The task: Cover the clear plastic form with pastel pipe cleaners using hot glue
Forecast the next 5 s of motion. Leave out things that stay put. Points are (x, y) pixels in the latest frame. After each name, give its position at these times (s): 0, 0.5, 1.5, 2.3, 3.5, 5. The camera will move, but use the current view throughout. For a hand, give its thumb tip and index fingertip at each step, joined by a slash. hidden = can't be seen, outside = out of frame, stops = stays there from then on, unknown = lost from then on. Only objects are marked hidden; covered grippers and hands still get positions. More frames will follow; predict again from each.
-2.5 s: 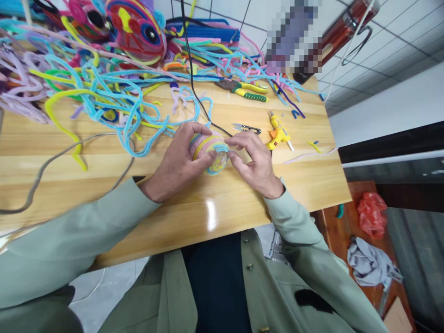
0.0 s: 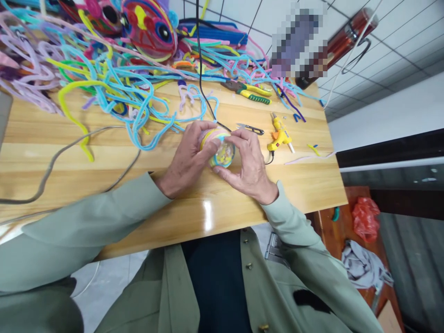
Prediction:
clear plastic form wrapped in pastel pipe cleaners: (218, 149) (219, 149) (223, 153) (223, 157) (225, 155) (223, 153)
yellow hot glue gun: (280, 135) (280, 135) (280, 135) (279, 132) (303, 141) (274, 148)
left hand: (218, 141)/(217, 130) (218, 143)/(219, 132) (219, 157)/(228, 144) (220, 160)/(229, 149) (224, 160)/(233, 148) (222, 158)/(229, 146)
right hand: (213, 170)/(222, 139) (215, 169)/(223, 141) (265, 145)/(269, 140) (273, 133)/(274, 141) (293, 166)/(280, 163) (267, 165)/(261, 162)

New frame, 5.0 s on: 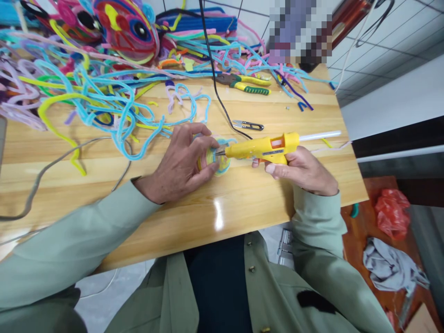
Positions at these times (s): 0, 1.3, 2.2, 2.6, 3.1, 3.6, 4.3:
right hand: (263, 168)/(256, 164) (260, 171)/(252, 168) (261, 171)/(254, 159) (260, 172)/(252, 163) (258, 171)/(252, 163) (260, 168)/(266, 174) (260, 169)/(260, 168)

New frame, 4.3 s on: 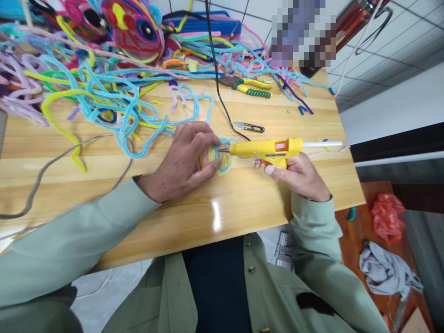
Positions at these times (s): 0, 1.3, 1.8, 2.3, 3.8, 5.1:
right hand: (262, 170)/(262, 169) (262, 169)/(258, 166) (264, 170)/(262, 168) (261, 170)/(259, 167) (260, 169)/(256, 167) (262, 170)/(253, 166)

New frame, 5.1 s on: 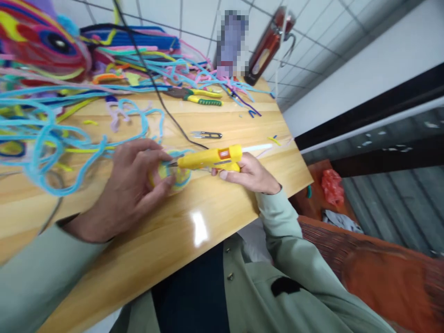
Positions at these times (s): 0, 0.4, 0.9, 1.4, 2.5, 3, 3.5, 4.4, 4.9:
yellow hot glue gun: (214, 158) (213, 159) (220, 158) (221, 156) (220, 156) (259, 109) (252, 119) (243, 131) (243, 131)
right hand: (216, 177)/(211, 173) (218, 179)/(210, 172) (216, 177)/(213, 171) (216, 175)/(213, 170) (215, 175)/(213, 172) (253, 130)/(247, 129) unknown

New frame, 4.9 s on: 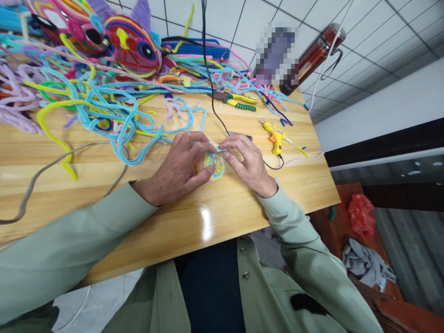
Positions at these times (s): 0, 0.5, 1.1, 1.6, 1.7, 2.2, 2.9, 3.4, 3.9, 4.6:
left hand: (211, 166)/(216, 154) (211, 167)/(217, 156) (211, 166)/(217, 155) (210, 166)/(215, 153) (211, 167)/(215, 153) (205, 159)/(208, 156) (207, 162)/(212, 153) (208, 163)/(215, 153) stops
right hand: (222, 154)/(218, 152) (220, 149)/(220, 151) (221, 149)/(220, 150) (204, 181)/(213, 145) (206, 180)/(212, 146) (210, 184)/(208, 149) (229, 153)/(223, 151) (228, 155)/(223, 157) (228, 160)/(219, 158) (206, 186)/(214, 153)

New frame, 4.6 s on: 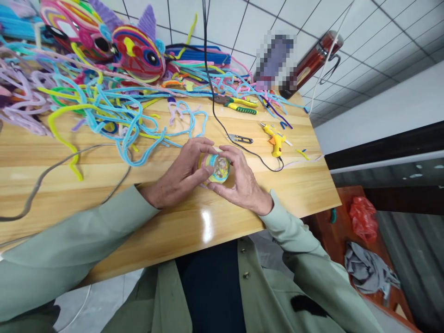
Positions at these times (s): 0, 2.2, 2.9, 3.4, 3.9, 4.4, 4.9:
left hand: (211, 166)/(216, 154) (204, 160)/(207, 153) (209, 163)/(213, 154) (210, 160)/(213, 153) (210, 159)/(207, 152) stops
right hand: (207, 187)/(215, 156) outside/(431, 122) (227, 169)/(217, 161) (222, 173)/(214, 159) (208, 186)/(211, 153) (212, 185)/(219, 148) (220, 174)/(217, 159)

